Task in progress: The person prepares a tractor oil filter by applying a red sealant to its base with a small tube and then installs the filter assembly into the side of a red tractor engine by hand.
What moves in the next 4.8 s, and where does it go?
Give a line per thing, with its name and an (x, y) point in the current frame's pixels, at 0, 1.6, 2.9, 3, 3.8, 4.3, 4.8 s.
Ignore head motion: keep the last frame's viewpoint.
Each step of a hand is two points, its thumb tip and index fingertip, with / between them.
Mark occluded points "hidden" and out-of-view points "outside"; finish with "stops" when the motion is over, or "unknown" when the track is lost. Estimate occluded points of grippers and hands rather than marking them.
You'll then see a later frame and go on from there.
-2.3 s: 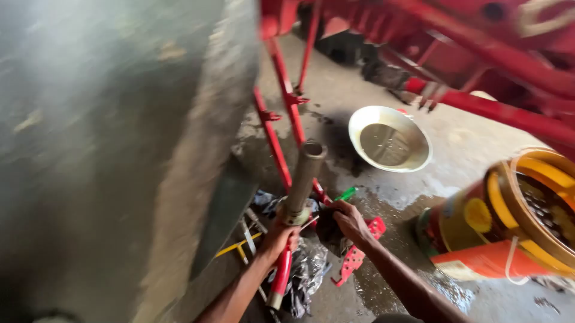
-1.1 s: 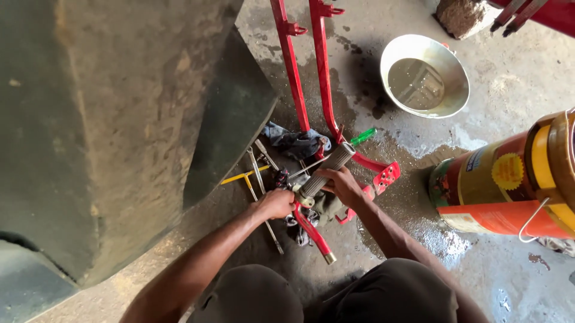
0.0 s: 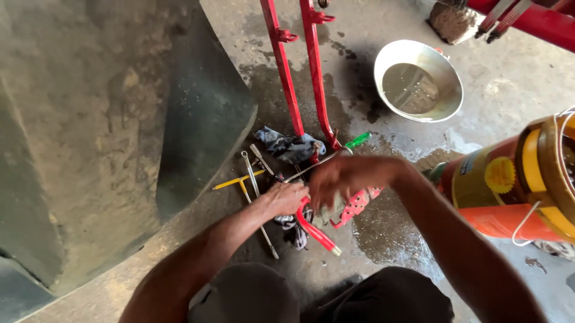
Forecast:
metal mesh oil filter with red pipe: (305, 206) (306, 197) (303, 193) (304, 192) (317, 160) (333, 178) (330, 182)
left hand: (299, 200)/(302, 195) (299, 186)/(302, 182) (297, 212)/(289, 202) (298, 212)/(288, 201) (302, 158)/(310, 169) (318, 177)/(319, 186) (315, 182)/(317, 189)
right hand: (323, 197)/(317, 202) (327, 313)/(311, 305) (326, 173)/(324, 174) (328, 171)/(326, 173) (343, 168)/(336, 170) (349, 174)/(339, 175) (346, 182)/(335, 168)

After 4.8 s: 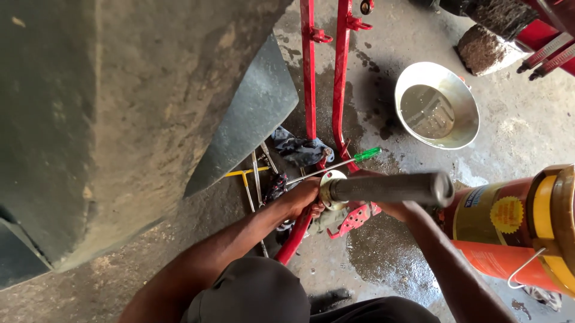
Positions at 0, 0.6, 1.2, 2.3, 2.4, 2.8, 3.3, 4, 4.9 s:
metal mesh oil filter with red pipe: (346, 189) (339, 215) (336, 200) (337, 186) (339, 190) (334, 182) (337, 173) (347, 180) (337, 173)
left hand: (330, 186)/(332, 194) (330, 188)/(337, 201) (327, 185)/(333, 195) (326, 176)/(331, 184) (327, 177)/(330, 185) (322, 173)/(326, 184) (325, 167)/(326, 179) (335, 165)/(343, 173) (331, 168)/(331, 183)
right hand: (363, 193)/(353, 176) (348, 187)/(343, 200) (350, 202)/(339, 184) (356, 177)/(348, 169) (357, 188)/(346, 174) (358, 185)/(351, 162) (354, 172)/(349, 161) (360, 160)/(356, 160) (360, 161)/(356, 156)

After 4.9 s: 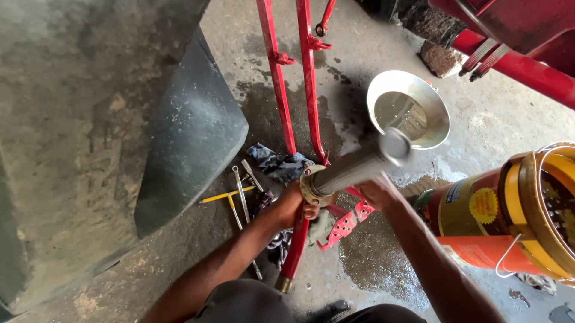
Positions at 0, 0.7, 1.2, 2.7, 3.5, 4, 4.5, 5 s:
metal mesh oil filter with red pipe: (322, 182) (316, 181) (302, 165) (327, 146) (330, 150) (329, 152) (342, 153) (347, 172)
small red sealant tube: hidden (351, 163) (364, 149) (374, 158) (378, 151) (372, 169) (355, 178) (372, 158)
left hand: (316, 178)/(317, 193) (313, 180)/(317, 196) (308, 171)/(317, 183) (327, 159)/(347, 173) (333, 160)/(352, 179) (329, 164)/(347, 179) (321, 163)/(332, 177) (318, 165)/(323, 172)
right hand: (342, 168)/(338, 163) (338, 175)/(334, 166) (365, 152)/(359, 146) (367, 160)/(371, 153) (374, 152)/(376, 147) (361, 171)/(367, 164) (350, 180)/(352, 171) (369, 164)/(370, 153)

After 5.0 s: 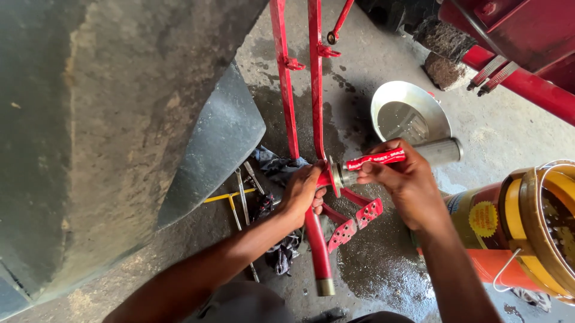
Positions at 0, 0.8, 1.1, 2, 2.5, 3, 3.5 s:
metal mesh oil filter with red pipe: (349, 174) (343, 178) (342, 178) (342, 185) (342, 190) (340, 198) (320, 200)
small red sealant tube: (375, 160) (365, 157) (358, 160) (360, 157) (359, 157) (355, 161) (372, 149)
left hand: (320, 165)/(325, 173) (321, 157)/(316, 172) (321, 156)/(316, 171) (324, 160)/(317, 173) (325, 164)/(315, 172) (322, 173)/(315, 176) (302, 166)/(300, 174)
right hand: (372, 165)/(373, 155) (366, 167)/(368, 151) (357, 169)/(362, 155) (354, 165)/(367, 158) (355, 164)/(360, 155) (350, 169)/(354, 162) (376, 154)/(372, 149)

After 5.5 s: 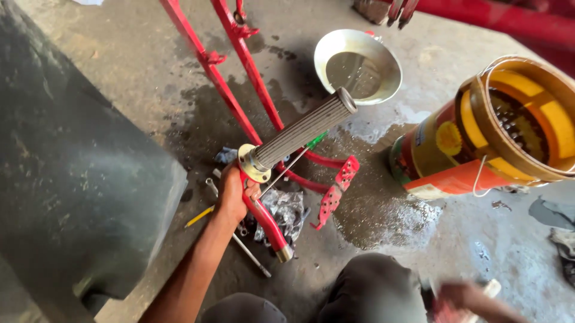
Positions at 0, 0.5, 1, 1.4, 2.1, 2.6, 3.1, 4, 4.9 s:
metal mesh oil filter with red pipe: (263, 157) (278, 145) (273, 150) (272, 147) (268, 139) (271, 139) (270, 138) (257, 144) (265, 147)
small red sealant tube: hidden (381, 185) (283, 130) (277, 139) (289, 158) (287, 159) (292, 160) (298, 147) (286, 160)
left hand: (246, 162)/(250, 171) (253, 148)/(262, 161) (242, 143)/(246, 160) (243, 140)/(248, 155) (241, 141)/(251, 154) (246, 146)/(257, 161) (245, 148)/(257, 164) (249, 157)/(262, 166) (244, 156)/(260, 176)
right hand: (437, 285)/(432, 288) (395, 188)/(389, 186) (285, 136)/(285, 125) (279, 144)/(279, 132) (287, 155)/(281, 152) (287, 158)/(283, 153) (291, 158)/(292, 157) (294, 148)/(297, 142) (286, 163)/(277, 155)

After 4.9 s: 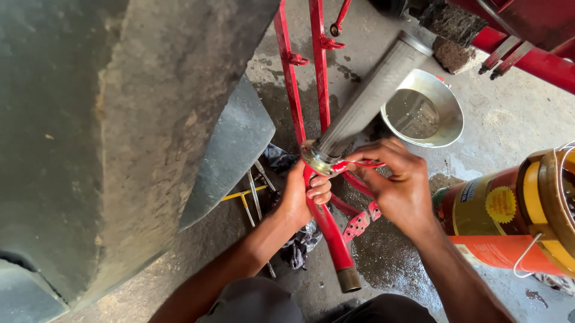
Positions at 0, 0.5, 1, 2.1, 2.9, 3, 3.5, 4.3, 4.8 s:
metal mesh oil filter with red pipe: (329, 149) (340, 157) (340, 156) (330, 175) (353, 195) (351, 193) (325, 173) (325, 165) (313, 158)
small red sealant tube: (358, 164) (340, 167) (341, 173) (386, 140) (377, 162) (377, 164) (379, 160) (368, 176) hidden
left hand: (306, 152)/(317, 174) (313, 161)/(328, 171) (314, 160)/(324, 172) (334, 179)/(341, 194) (338, 178)/(350, 180) (336, 176)/(348, 178) (334, 169)/(336, 194) (333, 170)/(331, 192) (321, 165)/(328, 176)
right hand: (357, 167)/(353, 158) (342, 167)/(334, 158) (349, 172)/(335, 167) (384, 145)/(383, 139) (372, 166)/(364, 159) (376, 166)/(368, 159) (378, 163)/(369, 156) (367, 175)/(358, 169) (343, 205)/(342, 200)

